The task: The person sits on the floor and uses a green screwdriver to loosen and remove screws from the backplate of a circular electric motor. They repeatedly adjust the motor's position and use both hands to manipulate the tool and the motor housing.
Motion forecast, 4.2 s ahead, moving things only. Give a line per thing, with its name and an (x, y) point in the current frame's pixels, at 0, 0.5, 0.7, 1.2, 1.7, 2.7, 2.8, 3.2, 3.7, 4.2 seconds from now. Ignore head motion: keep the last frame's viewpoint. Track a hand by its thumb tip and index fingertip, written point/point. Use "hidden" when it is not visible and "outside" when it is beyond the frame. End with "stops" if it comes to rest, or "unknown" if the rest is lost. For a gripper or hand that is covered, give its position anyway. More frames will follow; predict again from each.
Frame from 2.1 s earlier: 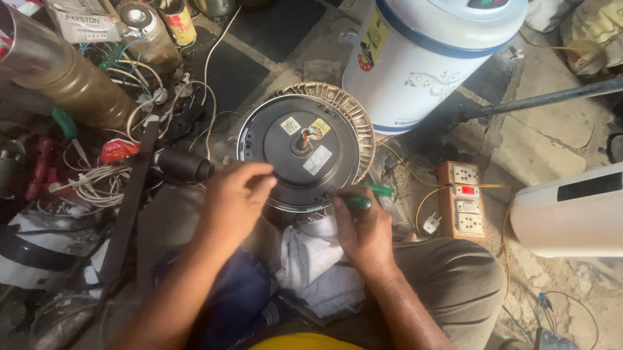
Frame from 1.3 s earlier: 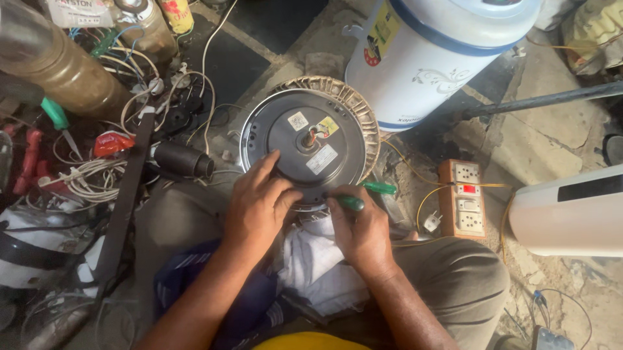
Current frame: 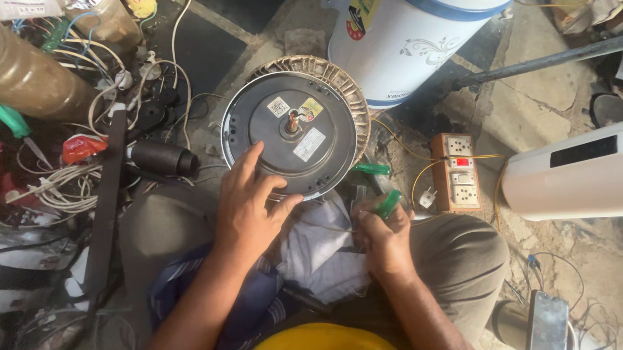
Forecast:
small green screwdriver with steel shaft: (386, 206) (371, 195) (355, 195) (330, 183) (321, 186) (370, 183) (371, 183) (374, 183) (377, 189) (375, 191)
left hand: (298, 199)/(280, 183) (297, 199)/(281, 186) (295, 200)/(281, 187) (293, 200)/(280, 189) (292, 200)/(280, 190) (281, 182)/(260, 168) (280, 182)/(260, 167) (278, 182)/(258, 167) (280, 185)/(261, 170) (280, 186)/(260, 172)
right hand: (363, 214)/(363, 210) (345, 201)/(345, 196) (332, 199)/(332, 191) (323, 193)/(327, 184) (323, 193)/(326, 183) (354, 193)/(357, 186) (356, 194)/(359, 185) (360, 191)/(361, 183) (359, 196)/(360, 188) (354, 197)/(356, 188)

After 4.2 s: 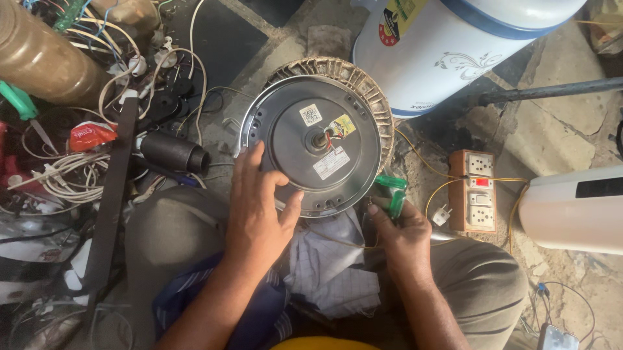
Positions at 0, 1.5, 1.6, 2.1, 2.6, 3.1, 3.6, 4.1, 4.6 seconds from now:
small green screwdriver with steel shaft: (395, 205) (390, 182) (414, 191) (379, 218) (370, 219) (348, 218) (340, 221) (346, 219) (350, 215)
right hand: (373, 210)/(375, 200) (375, 190)/(377, 179) (392, 198)/(399, 176) (367, 224)/(396, 191) (357, 219)/(380, 188) (352, 221)/(355, 187) (346, 224)/(341, 195) (349, 219)/(353, 189) (349, 215)/(353, 188)

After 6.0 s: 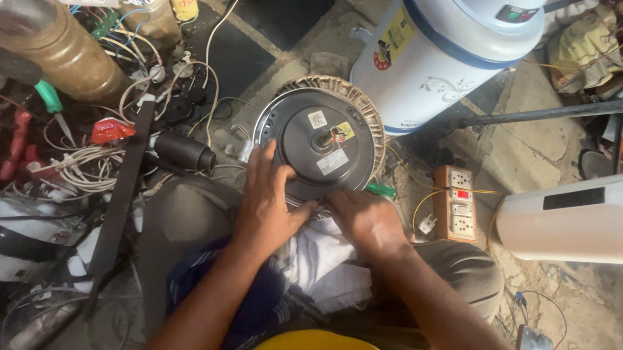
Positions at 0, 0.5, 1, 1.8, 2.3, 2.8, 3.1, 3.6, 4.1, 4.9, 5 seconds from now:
small green screwdriver with steel shaft: hidden hidden hidden (384, 237) (356, 235) (346, 226) (342, 225) (342, 223) (361, 223) (332, 308) (332, 308)
left hand: (311, 206)/(291, 173) (311, 206)/(292, 174) (312, 206)/(294, 175) (312, 202)/(293, 172) (314, 202)/(296, 174) (317, 205)/(314, 190) (325, 204)/(321, 198) (328, 205)/(322, 199) (320, 206)/(327, 198) (318, 205)/(322, 184) (319, 204)/(324, 183)
right hand: (334, 210)/(332, 201) (328, 211)/(336, 203) (327, 213)/(337, 204) (397, 237)/(398, 227) (353, 247)/(352, 227) (354, 233)/(343, 220) (350, 232)/(336, 219) (351, 232)/(339, 220) (369, 232)/(358, 218) (381, 195)/(382, 189) (382, 196)/(386, 190)

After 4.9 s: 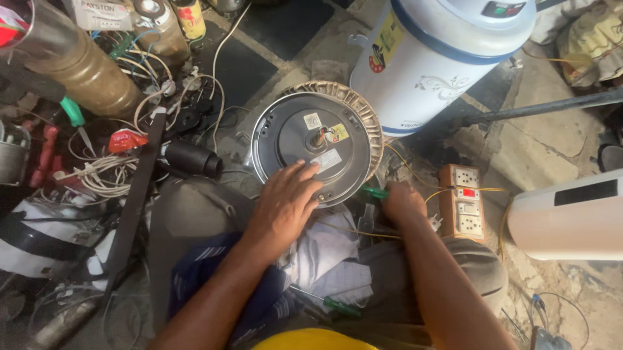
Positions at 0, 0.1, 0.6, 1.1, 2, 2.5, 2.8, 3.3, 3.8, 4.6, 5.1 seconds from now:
large green screwdriver with yellow shaft: (375, 192) (381, 192) (425, 184) (366, 184) (342, 190) (336, 186) (340, 192) (346, 194) (331, 194) (337, 188) (337, 193)
right hand: (385, 197)/(386, 191) (385, 198)/(389, 192) (439, 185)/(482, 148) (373, 190)/(401, 150) (348, 196)/(356, 156) (341, 191)/(347, 154) (339, 196)/(351, 170) (352, 195)/(362, 165) (339, 205)/(335, 170) (346, 198)/(354, 155) (346, 196)/(349, 158)

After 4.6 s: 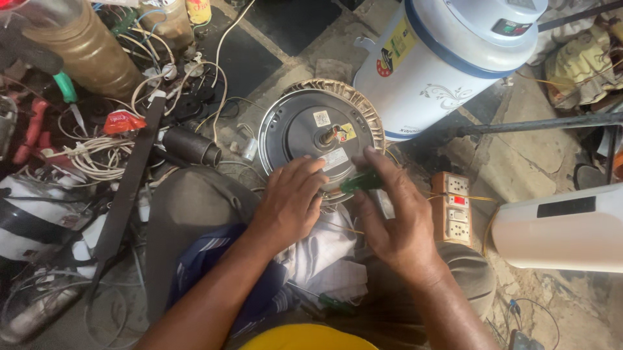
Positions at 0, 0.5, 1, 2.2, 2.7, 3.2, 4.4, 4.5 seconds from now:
round grey fan motor: (317, 147) (316, 147) (317, 147) (319, 146) (319, 147) (318, 149) (345, 155) (345, 155)
large green screwdriver with yellow shaft: (354, 183) (354, 187) (355, 186) (365, 183) (408, 182) (420, 188) (374, 216) (387, 214)
left hand: (318, 201)/(324, 179) (319, 201)/(326, 179) (319, 202)/(325, 179) (321, 202)/(316, 189) (317, 204)/(316, 195) (314, 200)/(319, 181) (195, 147)/(188, 143) (191, 150)/(181, 146)
right hand: (358, 194)/(372, 152) (357, 192)/(367, 154) (360, 191)/(368, 154) (372, 190)/(378, 152) (414, 191)/(434, 152) (428, 192)/(452, 160) (359, 217)/(359, 208) (371, 208)/(370, 200)

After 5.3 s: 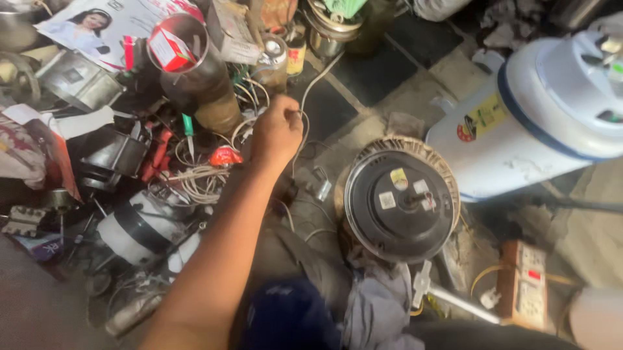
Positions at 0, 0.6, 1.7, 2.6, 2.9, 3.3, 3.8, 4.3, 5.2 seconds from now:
round grey fan motor: (400, 205) (400, 205) (400, 205) (400, 205) (393, 183) (390, 179) stops
large green screwdriver with yellow shaft: (416, 311) (519, 310) (521, 298) (366, 324) stops
left hand: (296, 112)/(293, 106) (287, 166)/(286, 160) (284, 182)/(289, 177) (359, 258)/(352, 244) (348, 212)/(338, 176) (339, 205)/(328, 176) (338, 204)/(330, 179) (336, 201)/(329, 178) (337, 202)/(336, 180)
right hand: (516, 274)/(532, 272) (503, 287)/(520, 294) (507, 281)/(517, 278) (381, 277)/(384, 266) (444, 241)/(447, 236) (435, 240)/(438, 229) (432, 238)/(434, 230) (430, 239)/(431, 230) (427, 240)/(429, 231)

